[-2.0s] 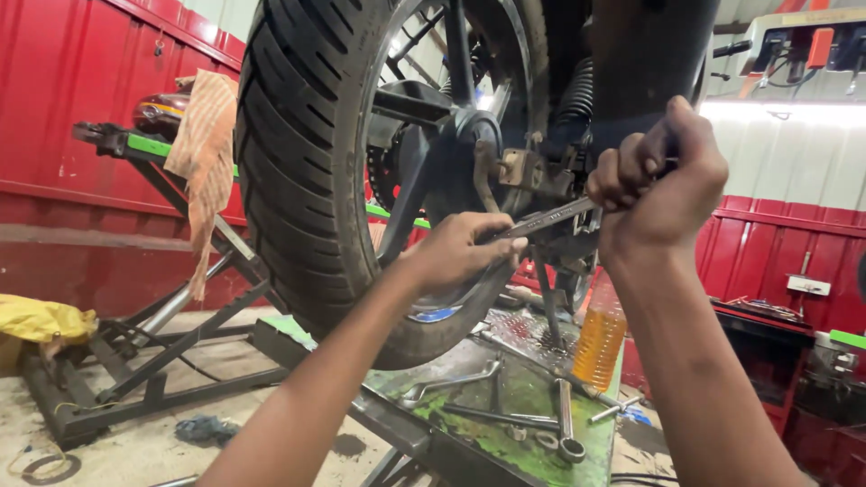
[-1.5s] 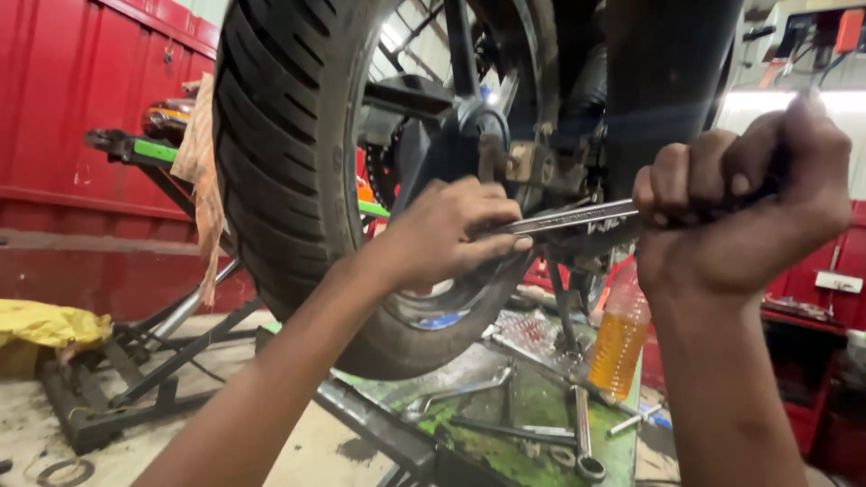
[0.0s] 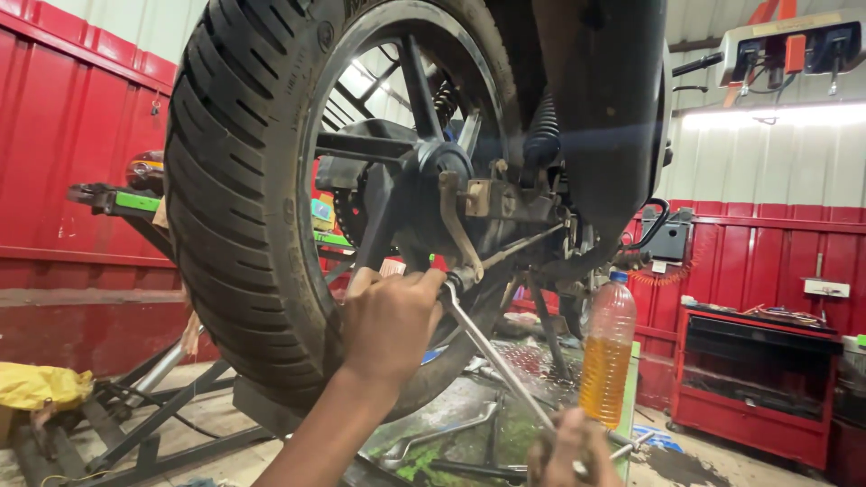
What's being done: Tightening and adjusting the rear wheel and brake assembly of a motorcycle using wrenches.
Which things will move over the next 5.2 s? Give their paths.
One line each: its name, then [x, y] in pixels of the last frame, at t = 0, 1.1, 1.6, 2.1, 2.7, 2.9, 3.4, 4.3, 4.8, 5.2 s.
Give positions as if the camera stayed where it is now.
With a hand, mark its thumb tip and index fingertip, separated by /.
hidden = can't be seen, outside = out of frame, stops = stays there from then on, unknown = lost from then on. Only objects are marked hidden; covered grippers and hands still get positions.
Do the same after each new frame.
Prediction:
long steel ring wrench: [503, 371] [451, 389] [470, 372] [480, 351] [527, 291] [532, 281] [540, 329] [524, 338] [509, 364] [487, 356]
brake rod adjuster nut: [457, 283] [460, 284] [461, 278] [460, 289] [470, 281] [487, 291] [477, 286] [472, 291] stops
left hand: [438, 303]/[437, 285] [468, 299]/[453, 283] [468, 297]/[443, 288] [504, 354]/[544, 403] [540, 248]/[599, 247] [550, 232]/[624, 204] [506, 297]/[543, 298] [505, 306]/[468, 282] [490, 307]/[464, 279] [469, 305]/[453, 266]
right hand: [573, 423]/[557, 421] [450, 414]/[435, 443] [484, 388]/[478, 439] [510, 390]/[510, 414] [599, 314]/[590, 287] [584, 269]/[608, 272] [566, 343]/[562, 352] [573, 384]/[590, 399] [521, 396]/[521, 402] [448, 406]/[448, 397]

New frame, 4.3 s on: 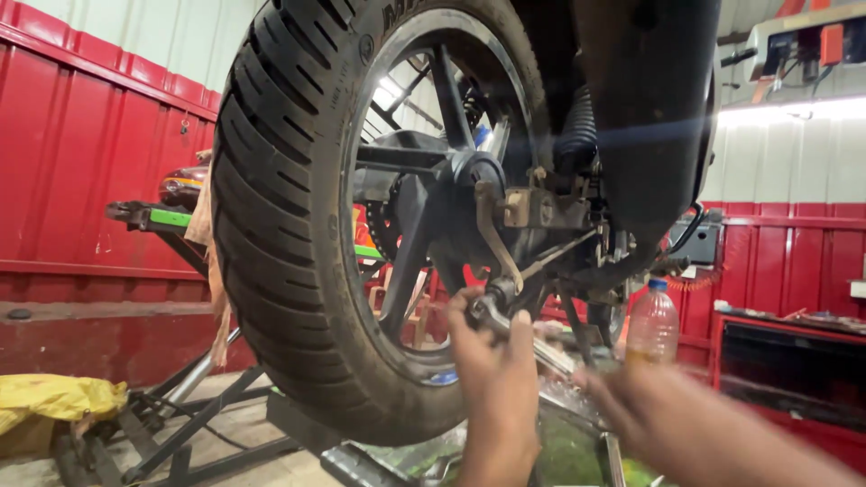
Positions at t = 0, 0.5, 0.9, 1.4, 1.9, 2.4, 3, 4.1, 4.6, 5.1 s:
long steel ring wrench: [541, 352] [526, 378] [504, 370] [479, 362] [482, 339] [515, 361] [540, 284] [600, 334] [506, 399] [496, 391]
brake rod adjuster nut: [487, 303] [489, 296] [484, 296] [485, 289] [476, 294] [477, 296] hidden [523, 295] [506, 303] [505, 301]
left hand: [521, 320]/[483, 296] [505, 322]/[478, 293] [484, 319]/[467, 280] [484, 306]/[472, 277] [483, 347]/[502, 382] [556, 359]/[591, 406] [636, 285]/[688, 279] [539, 303]/[514, 287] [511, 340]/[482, 319] [496, 329]/[476, 306]
right hand: [593, 398]/[611, 413] [540, 410]/[540, 416] [466, 420]/[466, 410] [483, 399]/[456, 418] [515, 428]/[504, 461] [578, 445]/[566, 393] [594, 270]/[582, 245] [640, 345]/[694, 386] [522, 453]/[525, 447] unknown

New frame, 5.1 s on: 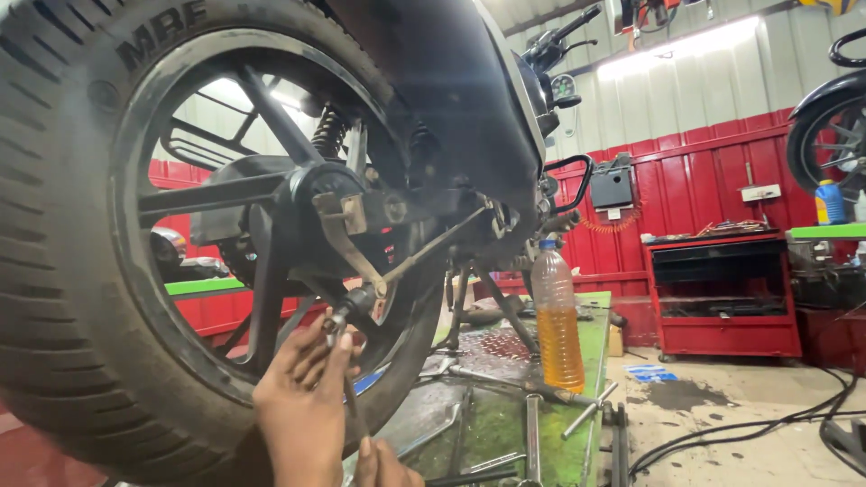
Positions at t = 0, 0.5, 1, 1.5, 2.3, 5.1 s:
long steel ring wrench: [355, 406] [343, 394] [364, 375] [392, 376] [438, 257] [425, 387]
brake rod adjuster nut: [345, 308] [345, 306] [334, 311] [323, 314] [385, 295] [332, 328]
left hand: [340, 340]/[321, 321] [347, 330]/[333, 309] [383, 384]/[362, 359] [446, 410]/[472, 402] [435, 180]/[474, 123] [470, 425]/[497, 414]

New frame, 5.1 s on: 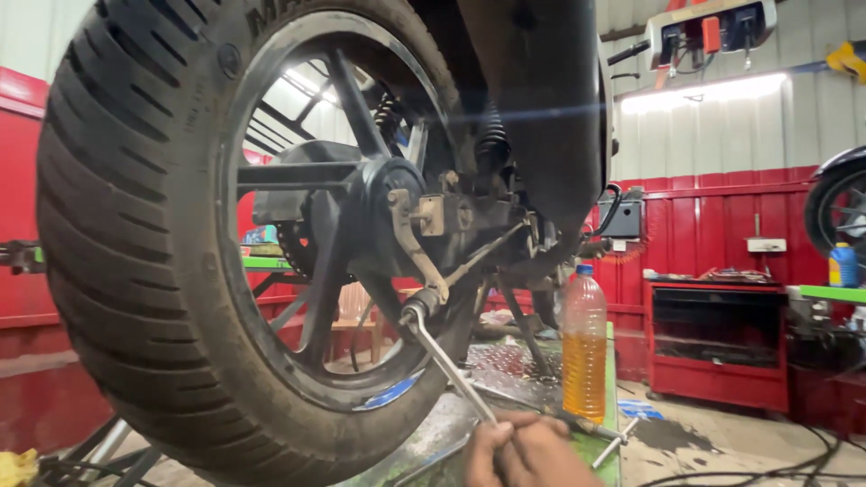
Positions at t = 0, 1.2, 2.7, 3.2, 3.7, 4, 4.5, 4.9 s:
long steel ring wrench: [463, 386] [535, 305] hidden hidden [420, 401] [463, 381] [507, 319] [503, 355]
brake rod adjuster nut: [415, 311] [452, 292] hidden hidden [425, 301] [426, 304] [438, 301] [415, 298]
left hand: [511, 430]/[537, 423] [507, 351]/[489, 318] [429, 313]/[418, 273] [447, 307]/[435, 272] [443, 301]/[431, 271] [436, 298]/[439, 287] [435, 305]/[426, 294] [428, 291]/[423, 288]
right hand: [515, 475]/[512, 476] [582, 305]/[613, 320] unknown

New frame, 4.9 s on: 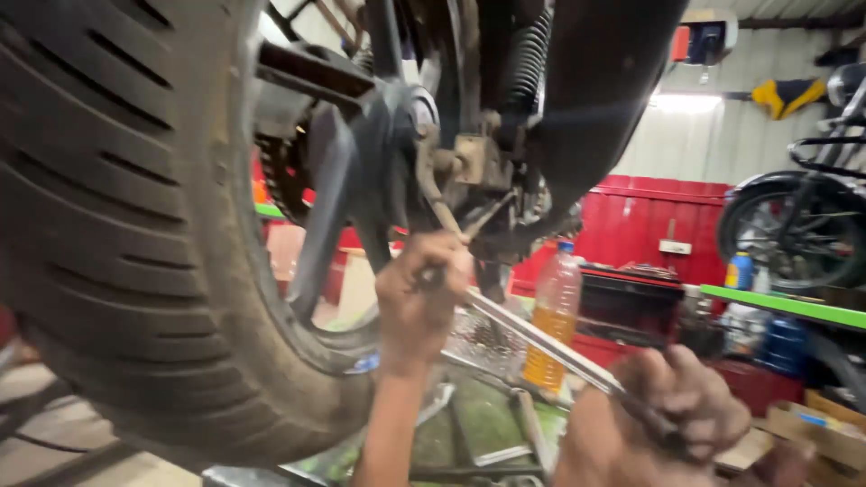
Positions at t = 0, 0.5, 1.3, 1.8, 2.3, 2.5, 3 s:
long steel ring wrench: [555, 352] [507, 190] [414, 156] [457, 147] [543, 222] [572, 255] [543, 357]
brake rod adjuster nut: [440, 277] [416, 270] [462, 252] hidden hidden hidden hidden
left hand: [472, 271]/[459, 267] [423, 264]/[432, 243] [348, 241]/[420, 207] [415, 236]/[442, 259] [436, 264]/[448, 270] [464, 265]/[469, 273] [490, 288]/[471, 286]
right hand: [778, 416]/[695, 420] outside/[637, 39] outside/[496, 31] outside [695, 106]/[702, 169] [729, 210]/[732, 255] [613, 421]/[609, 384]

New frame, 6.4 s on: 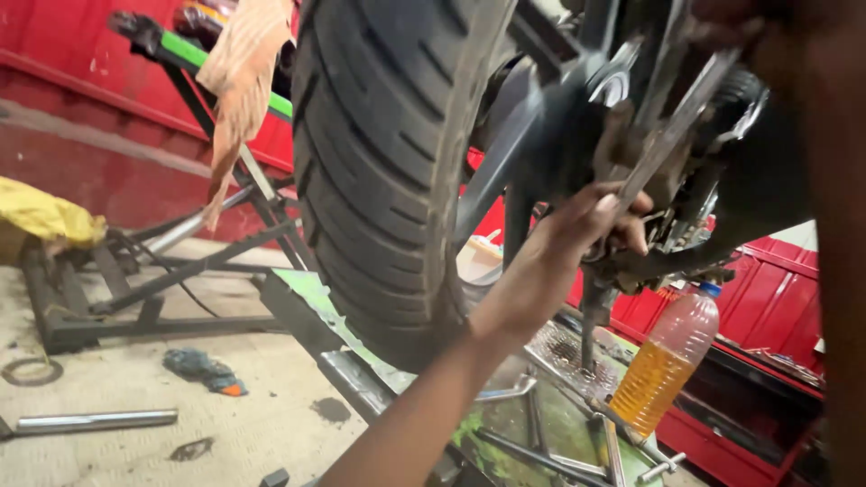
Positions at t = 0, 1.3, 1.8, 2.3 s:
long steel ring wrench: [668, 138] [625, 340] [666, 349] [746, 166]
left hand: [608, 203]/[638, 212] [612, 276]/[620, 228] [586, 244]/[626, 240] [563, 216]/[641, 238]

